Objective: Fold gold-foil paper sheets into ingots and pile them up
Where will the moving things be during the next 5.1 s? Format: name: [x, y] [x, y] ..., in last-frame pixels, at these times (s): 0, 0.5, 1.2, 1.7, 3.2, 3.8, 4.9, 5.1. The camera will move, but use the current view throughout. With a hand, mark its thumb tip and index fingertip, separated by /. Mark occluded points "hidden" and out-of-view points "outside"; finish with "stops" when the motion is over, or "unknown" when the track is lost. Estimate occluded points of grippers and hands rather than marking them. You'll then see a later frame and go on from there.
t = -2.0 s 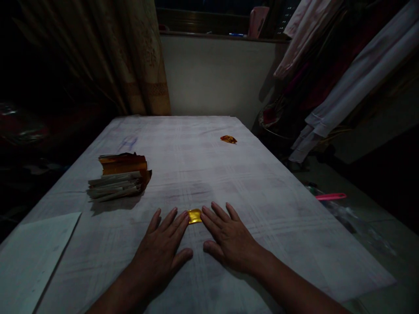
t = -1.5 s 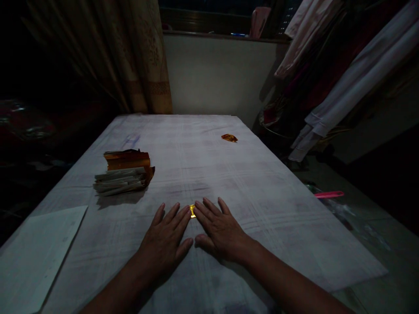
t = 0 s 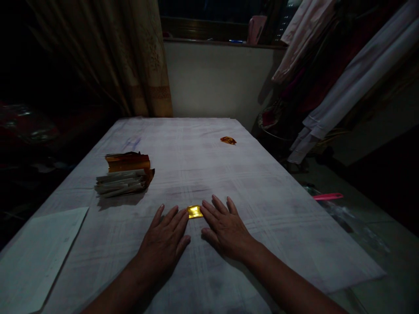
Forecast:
folded gold-foil paper ingot: [194, 212] [195, 210] [192, 218] [192, 219] [187, 209] [192, 207] [184, 209] [184, 209]
left hand: [188, 233]/[191, 215] [187, 214]/[190, 211] [182, 217]/[182, 219] [181, 226]/[187, 220] [177, 230]/[183, 211] [185, 223]/[189, 207] [177, 214]/[178, 201] [172, 209]/[173, 203]
right hand: [200, 229]/[197, 207] [198, 220]/[196, 209] [202, 208]/[201, 206] [194, 237]/[195, 211] [189, 234]/[189, 209] [194, 229]/[194, 206] [195, 211]/[194, 207] [198, 207]/[195, 206]

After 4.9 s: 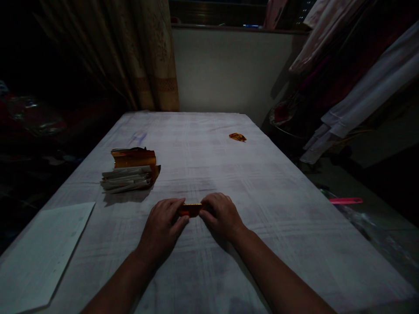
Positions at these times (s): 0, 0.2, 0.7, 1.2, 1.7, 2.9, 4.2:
left hand: [184, 214]/[185, 200] [179, 210]/[179, 202] [179, 204]/[179, 206] [179, 208]/[179, 207] [178, 207]/[179, 202] [182, 208]/[181, 209] [180, 207]/[184, 209]

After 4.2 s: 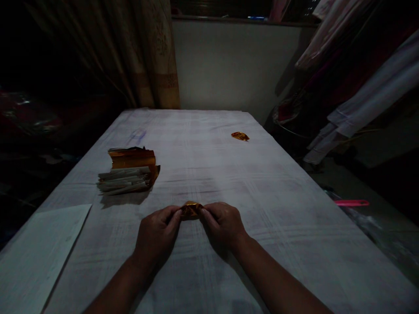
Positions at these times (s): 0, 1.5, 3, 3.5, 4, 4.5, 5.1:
folded gold-foil paper ingot: [191, 210] [213, 176] [238, 131] stops
gold-foil sheet with pale backing: hidden hidden hidden hidden [135, 168] [187, 194] [192, 203]
left hand: [180, 211]/[184, 212] [164, 199]/[169, 201] [150, 190]/[158, 199] [116, 191]/[131, 199] [115, 189]/[130, 197] [152, 199]/[160, 192] [179, 214]/[185, 211]
right hand: [202, 210]/[198, 215] [227, 179]/[226, 186] [237, 150]/[238, 146] [173, 173]/[167, 171] [155, 172]/[151, 172] [203, 212]/[198, 211] [210, 191]/[207, 192]

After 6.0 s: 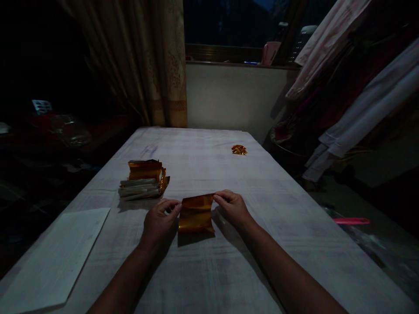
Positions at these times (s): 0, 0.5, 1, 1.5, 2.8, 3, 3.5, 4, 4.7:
gold-foil sheet with pale backing: [196, 215] [198, 188] [206, 220] [215, 237] [210, 237] [210, 238] [209, 239] [208, 233] [212, 218]
left hand: [179, 205]/[180, 207] [187, 185]/[187, 186] [181, 227]/[187, 220] [209, 245]/[212, 223] [200, 250]/[202, 250] [201, 265]/[199, 252] [201, 254]/[200, 250] [202, 253]/[200, 248] [208, 235]/[215, 218]
right hand: [213, 196]/[212, 199] [222, 183]/[217, 183] [232, 221]/[224, 220] [237, 227]/[228, 223] [221, 257]/[216, 251] [220, 264]/[218, 253] [214, 263]/[217, 252] [217, 248]/[216, 250] [216, 215]/[215, 216]

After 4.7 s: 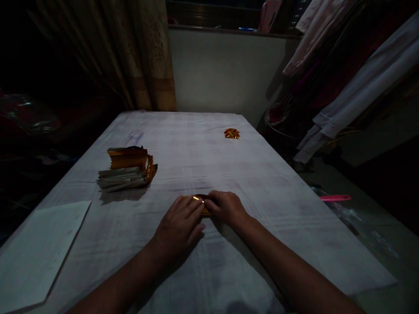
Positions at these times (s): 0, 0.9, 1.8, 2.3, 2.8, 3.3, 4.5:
left hand: [198, 223]/[205, 205] [205, 232]/[207, 205] [205, 232]/[206, 204] [205, 231]/[206, 205] [204, 231]/[205, 207] [204, 231]/[205, 207] [194, 211]/[200, 209]
right hand: [206, 201]/[206, 203] [208, 203]/[205, 198] [208, 202]/[205, 197] [211, 202]/[204, 197] [210, 202]/[204, 200] [213, 197]/[206, 194] [202, 212]/[208, 213]

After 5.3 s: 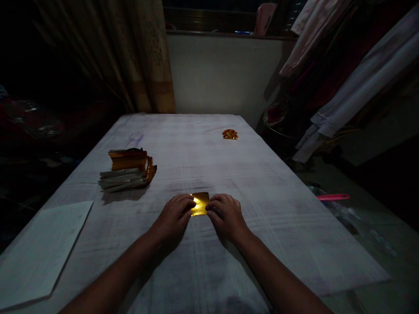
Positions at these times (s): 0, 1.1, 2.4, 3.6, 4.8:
left hand: [189, 211]/[196, 208] [181, 213]/[190, 201] [186, 217]/[191, 215] [188, 202]/[182, 210] [185, 203]/[181, 210]
right hand: [210, 211]/[206, 210] [207, 234]/[200, 213] [210, 231]/[205, 213] [211, 203]/[212, 209] [210, 199]/[214, 206]

